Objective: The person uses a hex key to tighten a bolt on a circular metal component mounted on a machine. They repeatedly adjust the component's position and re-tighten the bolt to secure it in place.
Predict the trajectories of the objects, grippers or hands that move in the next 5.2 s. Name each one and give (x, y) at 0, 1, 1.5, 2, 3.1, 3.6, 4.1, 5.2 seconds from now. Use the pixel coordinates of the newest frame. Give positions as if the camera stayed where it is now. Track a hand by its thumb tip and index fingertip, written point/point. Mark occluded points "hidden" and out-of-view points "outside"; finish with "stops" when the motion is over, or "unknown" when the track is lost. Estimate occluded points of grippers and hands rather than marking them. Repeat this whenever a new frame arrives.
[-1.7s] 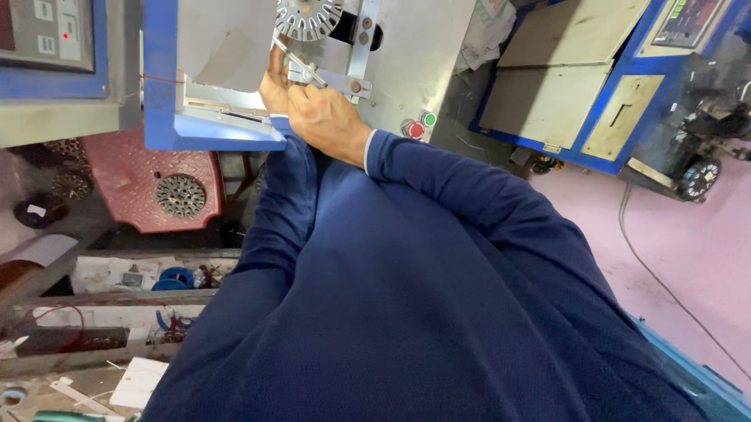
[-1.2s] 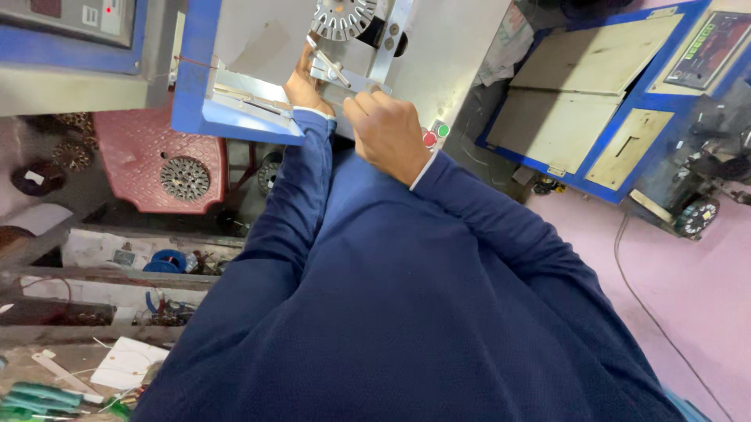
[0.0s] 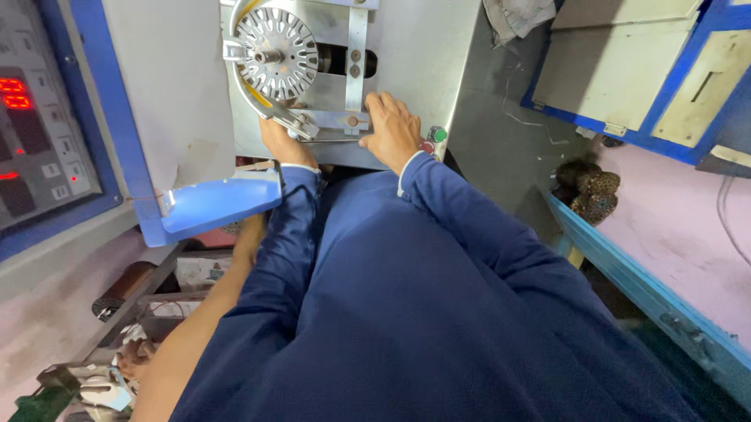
large steel hex key: (330, 141) (336, 147) (320, 156) (312, 151) (318, 141) (315, 147) (358, 159) hidden
left hand: (274, 111)/(281, 99) (299, 135)/(298, 129) (294, 130)/(298, 128) (291, 133)/(305, 133) (356, 123)/(341, 130) (334, 150)/(321, 150) (341, 165)/(348, 167) outside
right hand: (362, 143)/(370, 112) (358, 152)/(362, 151) (330, 176)/(343, 176) (330, 177)/(333, 173) (354, 150)/(366, 107) (356, 157)/(359, 165) (375, 156)/(366, 160) outside

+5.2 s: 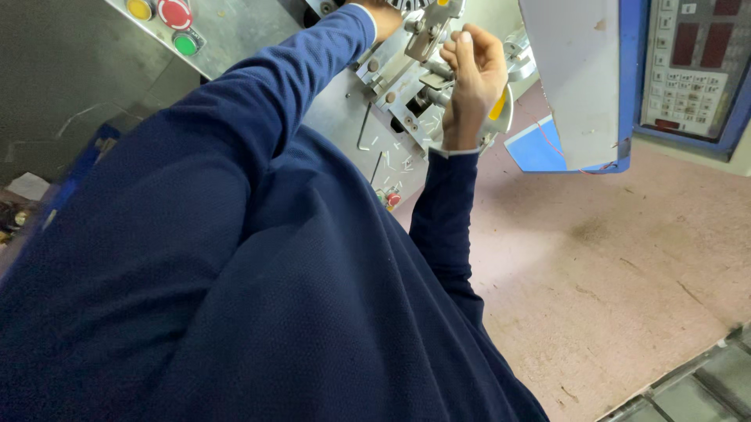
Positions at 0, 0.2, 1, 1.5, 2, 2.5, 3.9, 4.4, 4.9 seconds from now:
large steel hex key: hidden hidden hidden (394, 28) (393, 25) (392, 30) hidden (376, 43) (380, 35)
left hand: (390, 23)/(388, 19) (406, 10)/(402, 7) (410, 8)/outside (381, 26)/(375, 32) (392, 55)/(392, 38) (396, 58)/(398, 33) (393, 12)/(383, 17) (404, 14)/(408, 4) (396, 1)/outside
right hand: (465, 37)/(465, 29) (475, 6)/(465, 1) outside outside outside outside outside outside outside

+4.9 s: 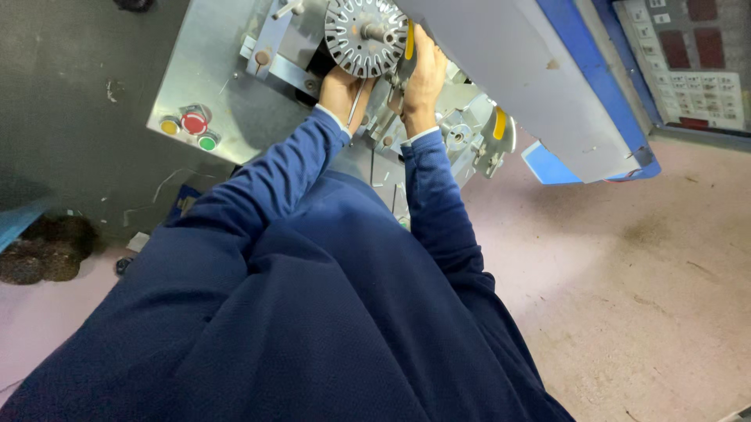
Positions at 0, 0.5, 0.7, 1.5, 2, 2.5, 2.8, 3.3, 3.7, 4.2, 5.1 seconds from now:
large steel hex key: (356, 102) (355, 101) (354, 101) (368, 107) (361, 112) (346, 114) (341, 118) (339, 116) (340, 110) (353, 96) (357, 98)
left hand: (363, 70)/(369, 52) (323, 39)/(346, 21) (322, 38)/(345, 22) (347, 56)/(365, 42) (369, 75)/(362, 52) (374, 66)/(367, 50) (368, 66)/(361, 54) (369, 71)/(364, 59) (371, 62)/(365, 46) (367, 54)/(370, 46) (365, 53)/(369, 46)
right hand: (423, 39)/(410, 28) (413, 59)/(410, 42) (415, 57)/(408, 45) (434, 44)/(417, 29) (359, 146)/(360, 138) (341, 121)/(337, 124) (340, 122)/(335, 122) (337, 118)/(332, 122) (335, 118)/(330, 128) (351, 115)/(342, 119) (352, 116)/(365, 114)

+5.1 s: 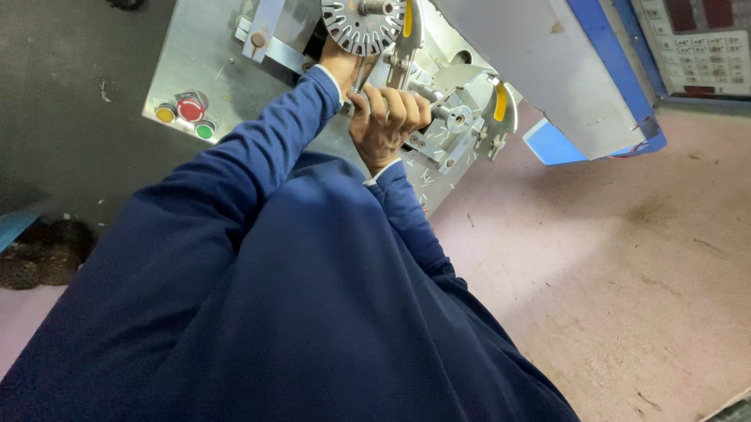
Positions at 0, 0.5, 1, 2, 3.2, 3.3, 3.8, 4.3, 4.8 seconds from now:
large steel hex key: (358, 76) (370, 72) (359, 69) (350, 77) (343, 92) (342, 92) (334, 92) (335, 90) (367, 73)
right hand: (354, 91)/(368, 87) (369, 78)/(374, 70) (355, 95)/(357, 85) (339, 100)/(345, 98) (335, 100)/(333, 102) (335, 99)/(331, 105) (333, 94)/(323, 108) (340, 91)/(325, 106) (368, 75)/(354, 91)

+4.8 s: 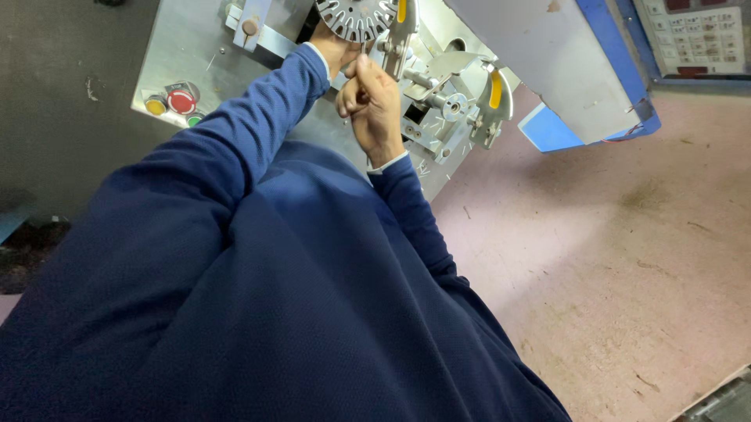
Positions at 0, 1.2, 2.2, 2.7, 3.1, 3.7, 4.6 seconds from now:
large steel hex key: (361, 56) (317, 121) (359, 68) (364, 37) (364, 46) (347, 53) (376, 52)
left hand: (359, 15)/(364, 14) (320, 145)/(299, 123) (359, 70)/(342, 85) (375, 54)/(372, 40) (367, 51)/(364, 48) (353, 54)/(350, 52) (377, 53)/(374, 67)
right hand: (362, 58)/(348, 75) (397, 11)/outside outside outside outside outside outside

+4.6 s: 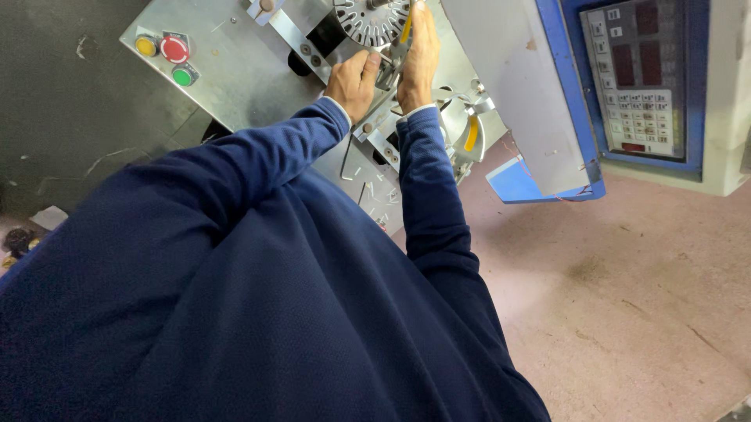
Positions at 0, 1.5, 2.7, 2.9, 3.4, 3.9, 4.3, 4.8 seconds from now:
large steel hex key: (375, 54) (379, 56) (361, 57) (363, 57) (363, 61) (364, 71) (349, 95) (350, 96)
left hand: (376, 53)/(370, 69) (381, 50)/(366, 71) (354, 60)/(356, 65) (357, 61)/(359, 67) (360, 66)/(362, 70) (367, 65)/(365, 79) (386, 59)/(392, 50) (383, 71)/(389, 43)
right hand: (421, 10)/(408, 2) (421, 6)/outside (422, 3)/outside (422, 4)/outside (421, 6)/outside (424, 1)/outside (422, 3)/outside (419, 2)/outside

